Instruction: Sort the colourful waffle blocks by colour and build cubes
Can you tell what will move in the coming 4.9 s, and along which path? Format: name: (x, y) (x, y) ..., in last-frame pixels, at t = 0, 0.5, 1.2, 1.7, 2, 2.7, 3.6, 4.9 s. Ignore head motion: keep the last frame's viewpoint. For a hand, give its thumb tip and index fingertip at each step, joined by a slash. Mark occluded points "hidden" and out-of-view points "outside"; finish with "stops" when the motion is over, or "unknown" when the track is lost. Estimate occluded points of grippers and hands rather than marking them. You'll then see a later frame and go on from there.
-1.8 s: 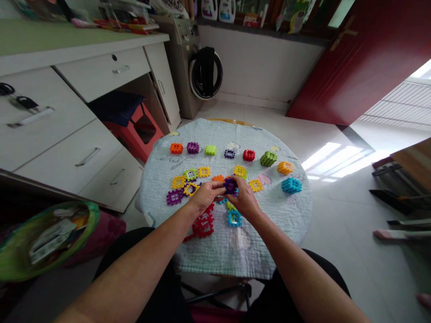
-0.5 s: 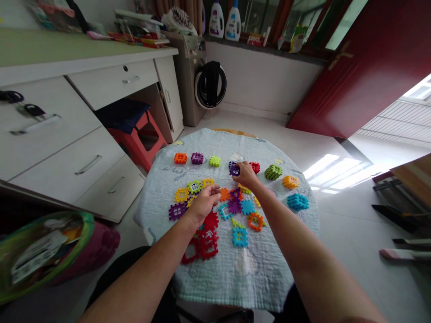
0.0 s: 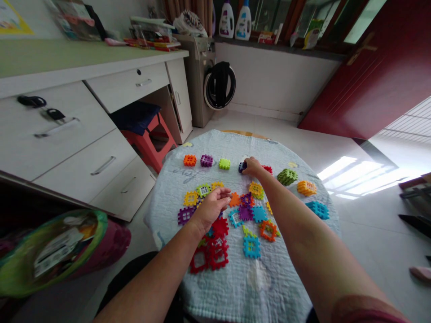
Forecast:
yellow square waffle block: (218, 186) (218, 186) (218, 186) (218, 186) (218, 186) (234, 191) (249, 207) (252, 217)
yellow square waffle block: (269, 207) (269, 207) (269, 207) (269, 207) (269, 207) (276, 201) (253, 210) (254, 220)
left hand: (231, 200)/(232, 193) (229, 196)/(228, 189) (190, 187)/(192, 179) (209, 195)/(212, 183) (216, 194)/(219, 181) (238, 202)/(233, 186) (251, 209)/(249, 204) (258, 221)/(255, 211)
right hand: (244, 172)/(245, 165) (246, 174)/(244, 166) (266, 239)/(258, 225) (281, 228)/(275, 225) (286, 218)/(280, 211) (277, 203)/(276, 209) (255, 218)/(251, 210) (247, 226)/(246, 208)

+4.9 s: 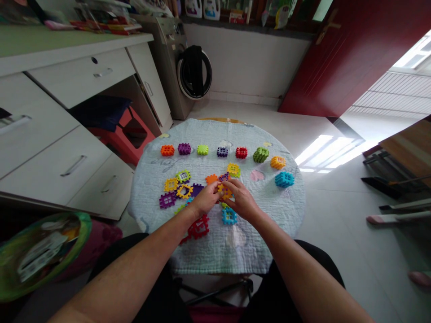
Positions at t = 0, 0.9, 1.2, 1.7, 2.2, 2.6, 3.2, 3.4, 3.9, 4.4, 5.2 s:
yellow square waffle block: (224, 190) (239, 185) (280, 159) stops
yellow square waffle block: (225, 192) (239, 187) (280, 161) stops
lime block with white window: (183, 177) (183, 177) (183, 177) (183, 177) (183, 177) (183, 177) (183, 177) (183, 177) (184, 176) (178, 156) (202, 148)
left hand: (229, 192)/(228, 186) (231, 196)/(228, 189) (222, 190)/(220, 183) (211, 182)/(209, 179) (206, 183)/(205, 180) (186, 171)/(185, 168) (167, 177)/(172, 173) (171, 180)/(174, 174) (184, 182)/(182, 174) (181, 162)/(179, 157) (200, 152)/(202, 144)
right hand: (222, 199)/(220, 184) (238, 190)/(237, 178) (281, 165)/(282, 156) (279, 166)/(280, 156) unknown

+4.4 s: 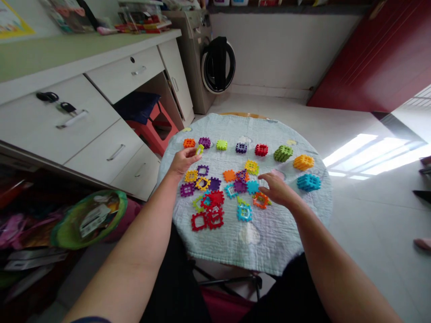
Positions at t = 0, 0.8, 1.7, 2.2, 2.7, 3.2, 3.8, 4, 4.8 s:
lime block with white window: (199, 150) (221, 143) stops
orange square frame block: (261, 200) (261, 200) (261, 200) (261, 200) (262, 200) (269, 197) (264, 199) (266, 198) (271, 197)
solid red waffle block: (216, 198) (216, 198) (216, 198) (219, 200) (218, 182) (224, 177) (221, 183) stops
left hand: (202, 156)/(200, 151) (219, 148)/(222, 140) (220, 162)/(224, 150) (215, 206)/(219, 196) (223, 188)/(220, 187) (223, 176)/(221, 178) (202, 193)/(200, 191) (203, 210)/(202, 199) (220, 192)/(220, 191)
right hand: (260, 189)/(256, 181) (243, 214)/(237, 206) (258, 195)/(251, 191) (248, 204)/(246, 201) (262, 196)/(258, 191) (271, 198)/(269, 188) (261, 201)/(258, 194) (264, 203)/(261, 194) (234, 193)/(230, 193)

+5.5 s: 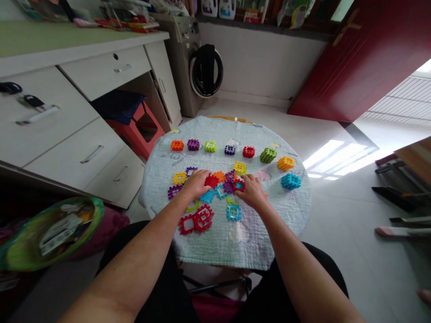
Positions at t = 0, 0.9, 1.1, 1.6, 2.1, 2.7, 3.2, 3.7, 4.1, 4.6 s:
solid red waffle block: (211, 181) (221, 172) stops
red square frame block: (188, 224) (188, 224) (188, 224) (188, 224) (188, 224) (188, 224) (188, 224) (185, 226) (208, 203) (226, 195)
red square frame block: (204, 214) (201, 221) (201, 221) (224, 187) (225, 186) (248, 150) stops
yellow square frame block: (192, 185) (192, 185) (192, 185) (192, 185) (192, 185) (192, 185) (192, 185) (192, 185) (202, 179) (204, 181)
yellow square waffle block: (180, 179) (180, 179) (180, 179) (180, 179) (180, 179) (180, 179) (180, 179) (181, 178) (194, 178) (199, 183)
purple square waffle block: (175, 192) (175, 192) (175, 192) (175, 192) (175, 192) (175, 192) (175, 192) (175, 192) (190, 190) (190, 191)
lime square frame block: (193, 206) (193, 206) (193, 206) (193, 206) (193, 206) (193, 206) (193, 206) (193, 206) (204, 192) (205, 193)
left hand: (210, 187)/(212, 174) (207, 178)/(210, 170) (207, 177)/(210, 170) (216, 179)/(220, 183) (222, 187)/(223, 185) (183, 165)/(184, 163) (181, 168)/(182, 165) (181, 187)/(180, 171) (192, 186)/(193, 173) (193, 180)/(192, 170)
right hand: (237, 190)/(240, 178) (206, 226)/(198, 218) (206, 228)/(200, 218) (223, 195)/(222, 182) (223, 193)/(223, 180) (251, 154)/(251, 147) (250, 155)/(250, 146) (185, 237)/(178, 219) (204, 215)/(200, 212) (232, 209)/(224, 205)

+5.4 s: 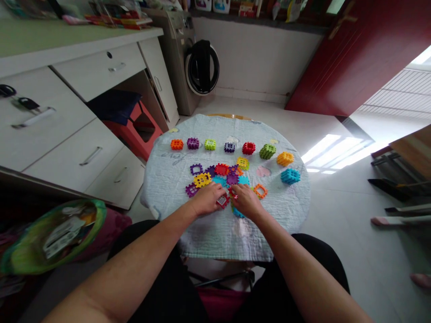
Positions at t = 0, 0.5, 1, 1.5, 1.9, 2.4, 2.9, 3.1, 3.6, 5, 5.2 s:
red square frame block: (232, 193) (245, 196) (245, 196) (237, 194) (222, 198) (220, 198) (221, 199) (220, 197) (252, 146) stops
red block with white window: (222, 201) (224, 201) (223, 201) (225, 199) (221, 200) (219, 200) (220, 200) (220, 198) (252, 147) stops
left hand: (222, 205)/(224, 198) (222, 203)/(225, 200) (221, 207)/(225, 197) (226, 204)/(225, 194) (213, 181)/(217, 175) (215, 182)/(219, 176) (215, 181)/(220, 175) (213, 178)/(218, 173) (211, 174)/(215, 170) stops
right hand: (236, 197)/(231, 192) (252, 190)/(248, 182) (248, 197)/(241, 192) (236, 201)/(236, 191) (221, 204)/(224, 194) (221, 205)/(222, 194) (220, 205)/(222, 196) (221, 203)/(222, 193) (252, 153)/(252, 144) (251, 151)/(249, 145) (251, 151)/(250, 140)

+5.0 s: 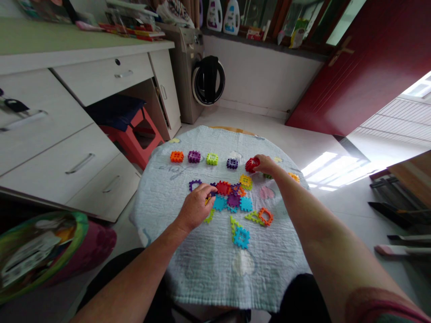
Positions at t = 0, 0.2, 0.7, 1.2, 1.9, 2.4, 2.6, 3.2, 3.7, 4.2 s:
yellow square frame block: hidden hidden hidden hidden (206, 199) (211, 217) stops
purple triangle waffle block: (236, 188) (236, 188) (236, 188) (234, 189) (252, 195) stops
left hand: (213, 197)/(218, 192) (213, 198)/(218, 193) (210, 198)/(214, 193) (208, 195)/(211, 190) (205, 204)/(207, 195) (205, 198)/(209, 196) (209, 194)/(209, 185) (206, 189)/(208, 187) (209, 196)/(213, 196) (201, 205)/(200, 194)
right hand: (255, 169)/(253, 163) (255, 169)/(254, 157) (257, 211)/(254, 200) (240, 207)/(233, 197) (255, 206)/(254, 201) (242, 211)/(239, 204) (241, 212)/(238, 204) (221, 216)/(221, 199) (233, 207)/(232, 201) (225, 211)/(224, 199)

